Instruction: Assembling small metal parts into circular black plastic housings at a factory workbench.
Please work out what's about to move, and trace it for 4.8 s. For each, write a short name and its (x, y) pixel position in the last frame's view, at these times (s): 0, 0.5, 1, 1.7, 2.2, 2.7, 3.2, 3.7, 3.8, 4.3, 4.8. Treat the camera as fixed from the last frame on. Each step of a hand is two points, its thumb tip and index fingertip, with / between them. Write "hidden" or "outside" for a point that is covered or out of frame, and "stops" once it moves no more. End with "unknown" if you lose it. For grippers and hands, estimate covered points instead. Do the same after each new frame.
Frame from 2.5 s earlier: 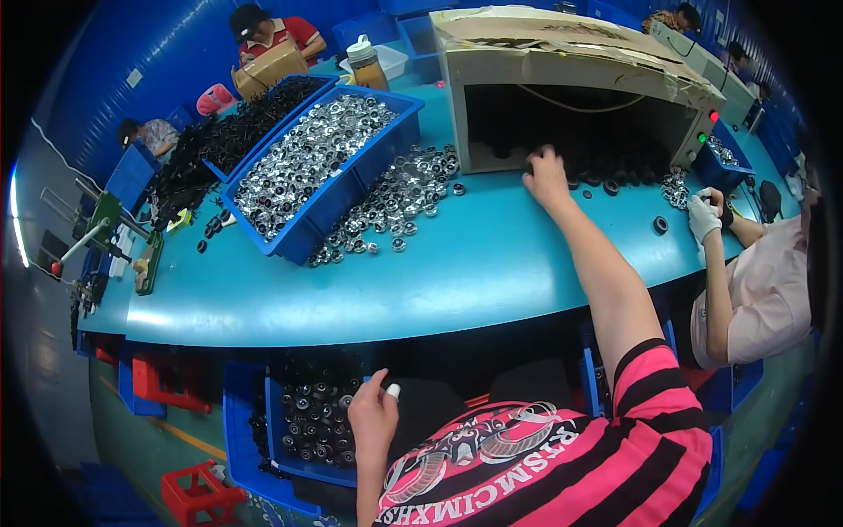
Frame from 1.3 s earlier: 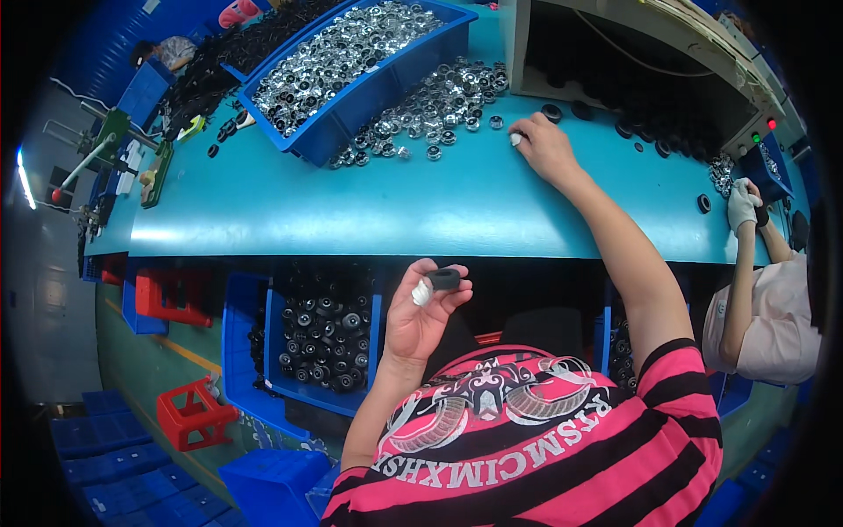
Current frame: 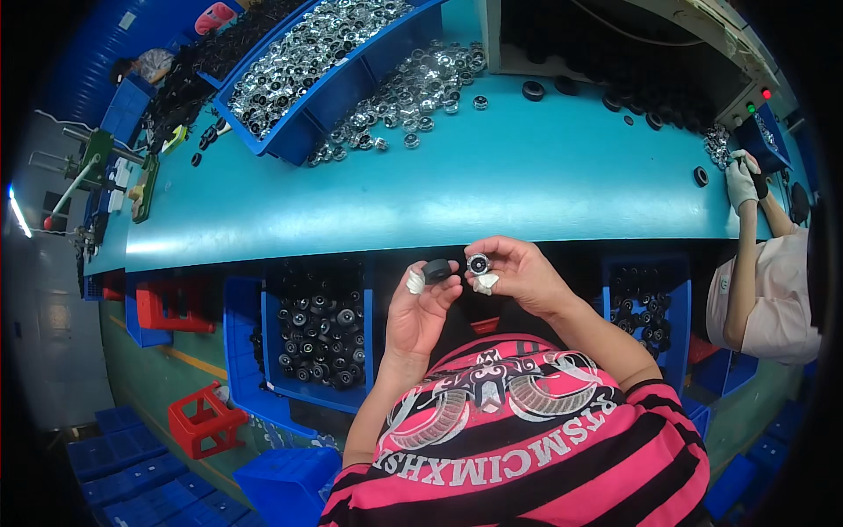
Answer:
black rubber ring: (436, 270) (437, 276) (438, 275) (436, 271) (435, 274) (442, 268) (441, 270) (455, 270) (456, 271) (449, 269) (390, 298)
chrome hub: (478, 265) (473, 269) (467, 272) (436, 275) (435, 277) (441, 272) (448, 271) (456, 271) (457, 272) (451, 270) (393, 298)
left hand: (404, 273)/(426, 262) (404, 271)/(433, 268) (408, 272)/(432, 257) (437, 277)/(435, 255) (437, 275)/(435, 258) (439, 270)/(440, 250) (441, 269)/(442, 253) (461, 287)/(453, 251) (460, 288)/(455, 252) (462, 286)/(449, 249) (390, 307)/(367, 279)
right hand: (476, 283)/(467, 254) (473, 288)/(465, 257) (470, 291)/(468, 260) (457, 295)/(451, 261) (452, 299)/(444, 268) (461, 282)/(450, 258) (456, 283)/(450, 264) (461, 271)/(452, 266) (463, 271)/(453, 267) (467, 273)/(448, 263) (514, 193)/(508, 175)

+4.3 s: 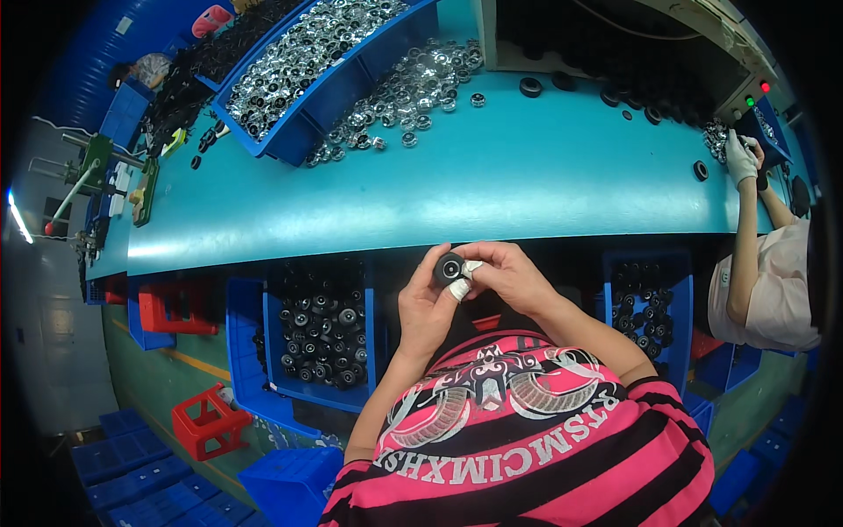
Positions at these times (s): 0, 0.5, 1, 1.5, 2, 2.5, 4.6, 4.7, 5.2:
black rubber ring: (449, 267) (391, 297) hidden hidden hidden hidden hidden hidden hidden
chrome hub: (450, 269) (394, 297) hidden hidden hidden hidden hidden hidden hidden
black rubber ring: (529, 87) (529, 87) (527, 89) (436, 264) (428, 273) (442, 264) stops
chrome hub: (477, 100) (477, 100) (477, 100) (477, 100) (487, 124) (469, 247) (440, 270) (441, 269) (448, 266)
left hand: (462, 284)/(448, 247) (391, 306)/(368, 279) (364, 310)/(347, 287) (414, 262)/(436, 237) (405, 272)/(425, 244) (427, 271)/(437, 243) (438, 268)/(444, 249) (440, 267)/(445, 247) (445, 266)/(443, 245)
right hand: (467, 271)/(448, 261) (513, 191)/(506, 172) (514, 109)/(511, 83) (465, 198)/(446, 157) (489, 135)/(481, 119) (471, 265)/(470, 235) (460, 285)/(447, 261) stops

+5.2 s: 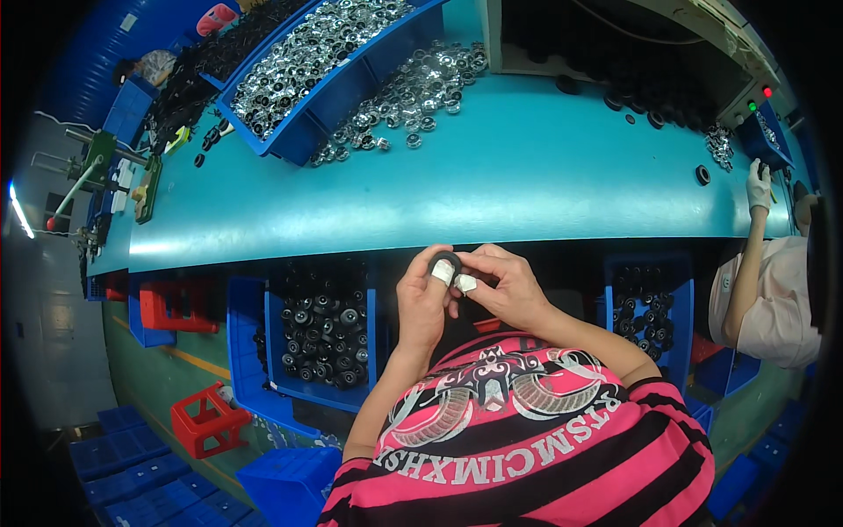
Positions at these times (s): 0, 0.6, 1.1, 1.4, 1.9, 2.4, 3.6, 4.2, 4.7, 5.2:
black rubber ring: (568, 84) (568, 84) (568, 84) (568, 84) (568, 84) (576, 84) (417, 277) (435, 275) (436, 271) (446, 273)
chrome hub: (414, 141) (414, 141) (414, 141) (414, 141) (414, 141) (414, 141) (432, 157) (480, 237) (476, 258) (470, 263)
left hand: (447, 267)/(446, 246) (463, 280)/(443, 239) (462, 282)/(450, 240) (462, 283)/(438, 259) (455, 283)/(442, 261) (309, 350)/(291, 334) (388, 269)/(419, 249) (402, 268)/(430, 265) (409, 269)/(427, 255) (419, 270)/(437, 268)
right hand: (462, 284)/(452, 257) (462, 269)/(456, 256) (463, 263)/(454, 265) (465, 268)/(448, 254) (463, 281)/(450, 262) (566, 101)/(574, 82) (436, 164)/(427, 157) (481, 252)/(473, 227) (481, 272)/(469, 248) (475, 279)/(473, 256)

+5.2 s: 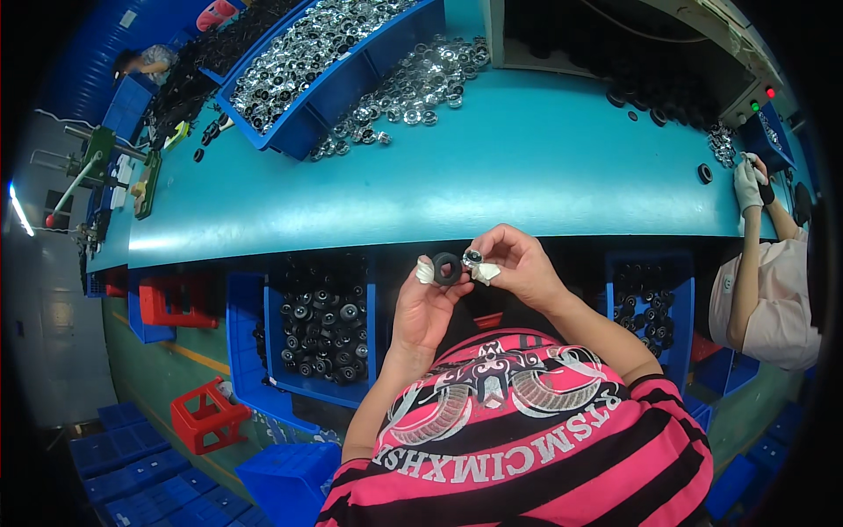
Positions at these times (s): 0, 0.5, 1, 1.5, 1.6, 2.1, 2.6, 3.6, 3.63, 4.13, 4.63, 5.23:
chrome hub: (472, 258) (456, 270) (434, 270) (444, 266) (445, 266) (446, 261) hidden hidden hidden (457, 263) hidden hidden
left hand: (420, 265)/(438, 264) (436, 267)/(447, 251) (433, 268)/(436, 253) (446, 264)/(446, 244) (445, 264)/(446, 245) (436, 262)/(446, 244) (446, 267)/(445, 248) (448, 269)/(447, 250) (448, 269)/(447, 250) (436, 270)/(448, 246) (324, 344)/(306, 329) (423, 296)/(420, 274)
right hand: (476, 275)/(474, 251) (463, 281)/(461, 263) (461, 291)/(452, 259) (465, 275)/(462, 257) (464, 276)/(462, 260) (465, 272)/(460, 260) (462, 274)/(458, 263) (464, 274)/(461, 267) (464, 274)/(461, 267) (471, 262)/(462, 265) (599, 80)/(606, 62) (566, 105)/(563, 86)

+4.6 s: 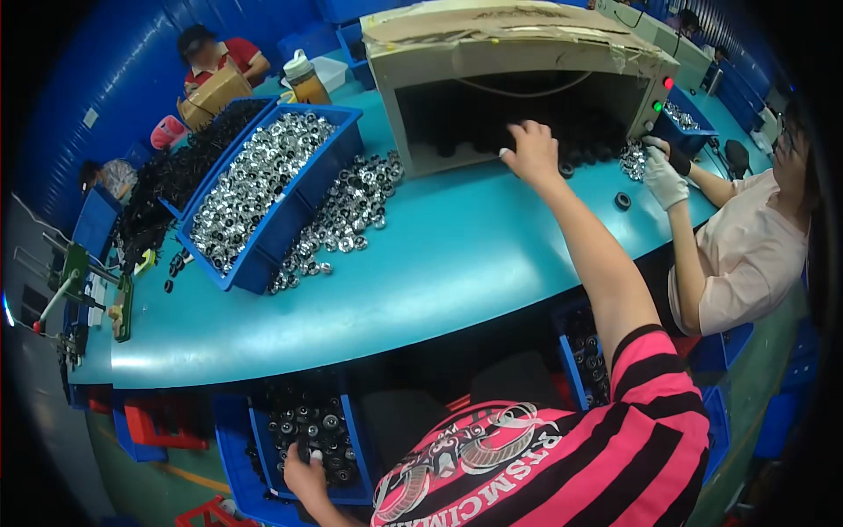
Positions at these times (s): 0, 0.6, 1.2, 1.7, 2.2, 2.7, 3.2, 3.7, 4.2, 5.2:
black rubber ring: hidden (468, 184) (380, 368) (381, 380) (385, 376) (398, 371) (389, 375) (394, 378) (405, 367) (402, 371)
chrome hub: hidden hidden hidden (378, 231) (405, 341) (401, 376) (385, 379) (394, 375) stops
left hand: (315, 454)/(295, 443) (388, 398)/(381, 380) (396, 378)/(370, 353) (390, 388)/(371, 368) (355, 376)/(383, 359) (385, 375)/(394, 356) (393, 377)/(389, 358) (399, 376)/(391, 361) (396, 379)/(398, 352) (383, 379)/(394, 355)
right hand: (500, 160)/(503, 139) (474, 196)/(468, 179) (395, 314)/(366, 296) (384, 234)/(376, 225) (414, 344)/(405, 327) (414, 383)/(405, 366) (417, 380)/(405, 359) (411, 390)/(401, 373) (424, 370)/(408, 360) (422, 369)/(412, 359)

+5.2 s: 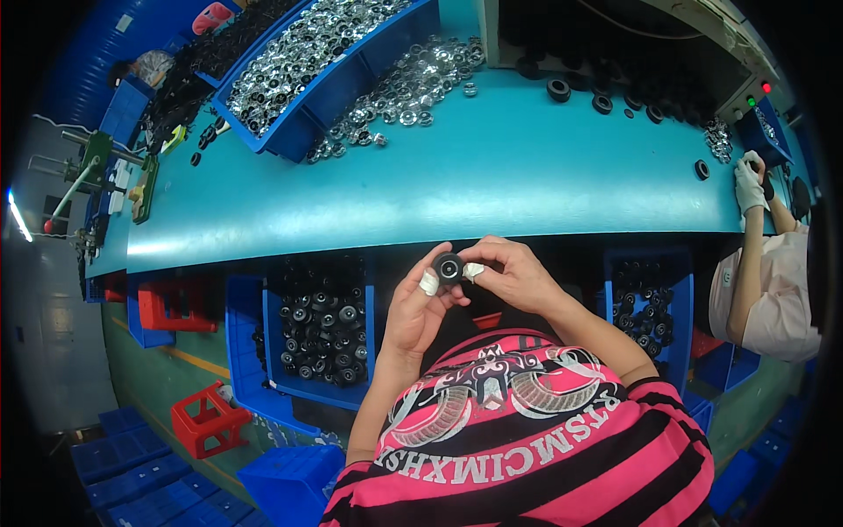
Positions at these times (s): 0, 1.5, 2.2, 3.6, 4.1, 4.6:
chrome hub: (469, 90) (472, 104) (458, 258) (462, 267) stops
left hand: (426, 273)/(441, 249) (396, 287)/(410, 255) (396, 272)/(421, 266) (413, 283)/(422, 274) (410, 283)/(421, 274) (447, 293)/(413, 261)
right hand: (472, 271)/(462, 257) (473, 110)/(468, 104) (464, 276)/(458, 250) (467, 281)/(460, 256) (466, 285)/(459, 260) (468, 290)/(458, 263)

